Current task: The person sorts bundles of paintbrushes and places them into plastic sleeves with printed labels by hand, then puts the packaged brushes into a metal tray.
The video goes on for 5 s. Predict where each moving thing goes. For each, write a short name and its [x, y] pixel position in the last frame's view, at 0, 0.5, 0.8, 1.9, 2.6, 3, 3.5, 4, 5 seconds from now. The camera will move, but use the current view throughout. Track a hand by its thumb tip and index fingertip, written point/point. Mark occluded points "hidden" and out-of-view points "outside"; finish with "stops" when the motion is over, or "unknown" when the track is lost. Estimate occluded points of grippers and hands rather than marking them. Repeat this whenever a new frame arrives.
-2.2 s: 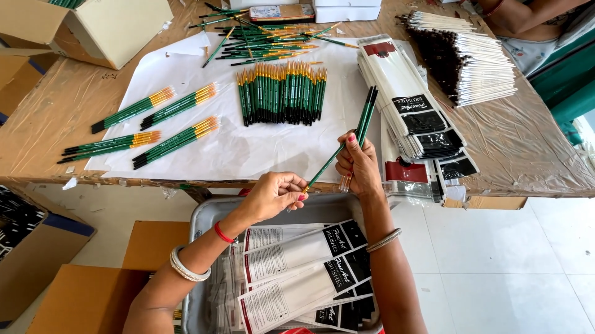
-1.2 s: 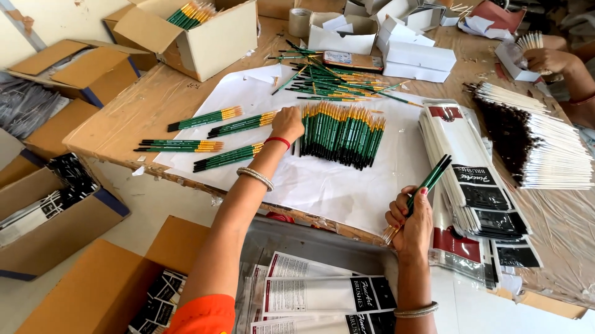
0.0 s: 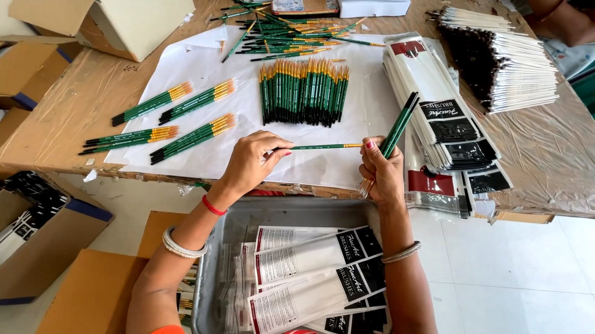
bundle of green paintbrushes: [391, 141] [393, 141] [393, 140] [377, 140] [373, 137] [377, 141] [383, 137] [379, 139] [372, 153]
single green paintbrush: [321, 147] [319, 146] [320, 146] [362, 133] [382, 139] [392, 134] [392, 134] [393, 147] hidden
left hand: [288, 152]/[290, 145] [278, 149]/[284, 141] [279, 151]/[283, 145] [337, 183]/[337, 169] [352, 185]/[349, 181] [297, 150]/[299, 151] [364, 188]/[356, 178] [350, 179]/[348, 174] [257, 164]/[256, 136]
right hand: [370, 142]/[365, 145] [371, 141]/[367, 143] [372, 140]/[368, 142] [355, 151]/[353, 147] [363, 140]/[361, 156] [386, 135]/[369, 152] [392, 132]/[373, 150] [382, 136]/[371, 155] [354, 157]/[346, 175]

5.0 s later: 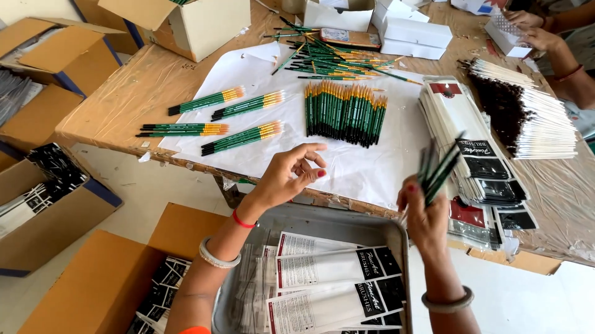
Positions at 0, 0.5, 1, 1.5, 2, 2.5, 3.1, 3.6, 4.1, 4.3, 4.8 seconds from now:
bundle of green paintbrushes: [432, 181] [433, 145] [411, 153] [415, 154] [540, 237] [451, 239] [463, 194] [448, 186] [453, 178] stops
bunch of labeled plastic sleeves: [466, 136] [466, 136] [466, 136] [466, 136] [466, 136] [466, 136] [447, 116] [447, 118] [451, 115] [451, 114] [446, 115]
left hand: [322, 173]/[324, 147] [313, 155]/[315, 153] [316, 156]/[317, 155] [313, 151]/[315, 150] [321, 159]/[319, 155] [469, 168]/[464, 158] [454, 148]/[458, 148] [461, 152]/[464, 147] [460, 146]/[461, 145] [459, 140]/[459, 144] [452, 139]/[457, 142]
right hand: [415, 182]/[401, 196] [420, 134]/[415, 158] [394, 143]/[399, 167] [396, 153]/[398, 174] [508, 217]/[499, 213] [452, 231]/[456, 210] [470, 184]/[468, 175] [470, 193]/[465, 159] [471, 189]/[475, 152] [472, 189]/[475, 153] [471, 187]/[466, 162]

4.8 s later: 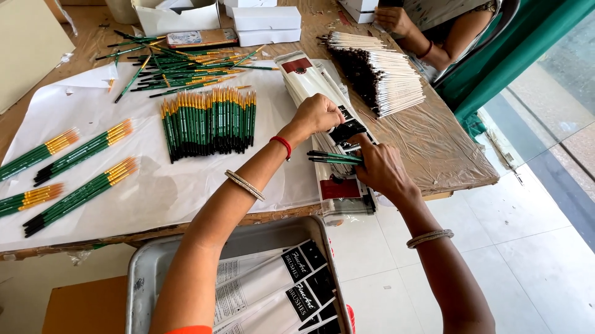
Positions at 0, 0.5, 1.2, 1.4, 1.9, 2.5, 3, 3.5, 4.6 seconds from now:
bundle of green paintbrushes: [344, 160] [344, 156] [331, 208] [390, 266] outside [239, 326] [265, 294] [266, 286] hidden
bunch of labeled plastic sleeves: [321, 100] [322, 97] [383, 93] [318, 269] outside outside outside outside outside
left hand: [336, 120]/[341, 123] [339, 134]/[343, 125] [313, 52]/[342, 30] [217, 263]/[225, 247] outside/[98, 329] outside [213, 333]/[207, 320] outside outside
right hand: [363, 164]/[353, 140] [361, 164]/[354, 131] [338, 200]/[326, 172] [336, 274]/[332, 259] outside outside/[229, 330] [238, 307]/[234, 297] [232, 286]/[238, 296] [233, 330]/[243, 296]

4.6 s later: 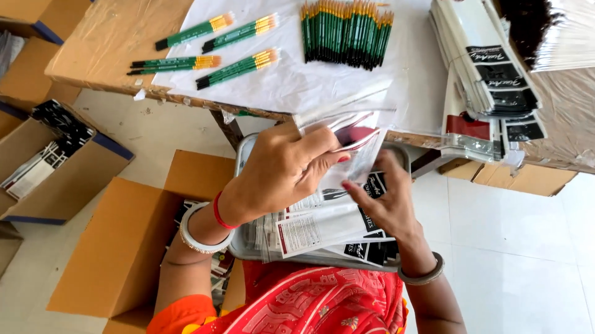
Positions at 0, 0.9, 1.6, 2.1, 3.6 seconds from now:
bundle of green paintbrushes: [237, 69] hidden [232, 65] [261, 73] hidden
bunch of labeled plastic sleeves: [339, 139] [304, 205] [296, 212] [286, 189] [270, 186]
labeled plastic sleeve: [353, 162] [320, 163] [320, 163] [320, 163] hidden
left hand: [344, 154]/[327, 150] [315, 223]/[314, 190] [289, 217]/[295, 207] [284, 200]/[284, 191] [283, 174]/[277, 152]
right hand: [354, 176]/[365, 156] [340, 181]/[333, 195] [252, 74]/[243, 55] [259, 82]/[266, 73] [353, 188]/[347, 171]

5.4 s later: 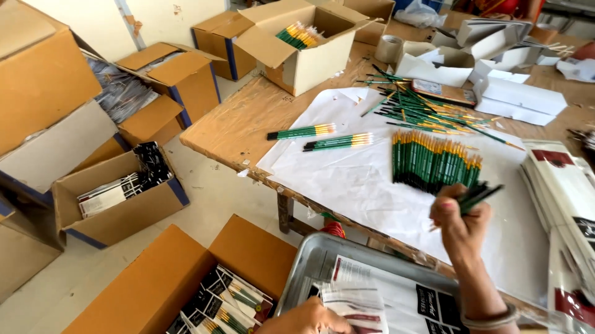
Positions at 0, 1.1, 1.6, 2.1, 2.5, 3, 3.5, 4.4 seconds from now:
bundle of green paintbrushes: [338, 142] [338, 142] [338, 142] [338, 142] [338, 142] [338, 142] [335, 141] [496, 217]
bunch of labeled plastic sleeves: hidden [482, 324] [416, 286] outside outside [381, 253] [379, 234] [384, 247]
labeled plastic sleeve: hidden outside [435, 317] hidden hidden hidden hidden hidden
right hand: [433, 196]/[428, 212] outside/[547, 322] outside/[440, 329] [461, 313]/[438, 276] [454, 294]/[435, 302] [430, 163]/[423, 162] [342, 149]/[340, 131] [479, 206]/[471, 226]

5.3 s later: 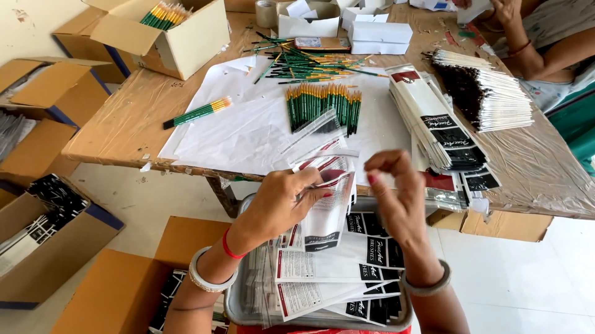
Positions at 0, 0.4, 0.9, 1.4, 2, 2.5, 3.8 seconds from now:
bundle of green paintbrushes: [198, 112] [198, 112] [198, 112] [198, 112] [197, 94] [333, 80] hidden
bunch of labeled plastic sleeves: [324, 190] [291, 190] [303, 223] [277, 179] [271, 164] [273, 159] [302, 166]
labeled plastic sleeve: [327, 204] [344, 214] hidden hidden hidden hidden hidden
left hand: [329, 194]/[315, 189] [292, 194]/[299, 166] [307, 199]/[308, 171] [260, 149]/[264, 141] [263, 146]/[266, 136] [264, 145]/[267, 139] [309, 188]/[292, 182]
right hand: [375, 172]/[370, 166] [354, 227]/[352, 216] [317, 159]/[323, 179] [256, 83]/[258, 86] [200, 97]/[193, 91] [313, 87]/[319, 104] [334, 220]/[334, 204]

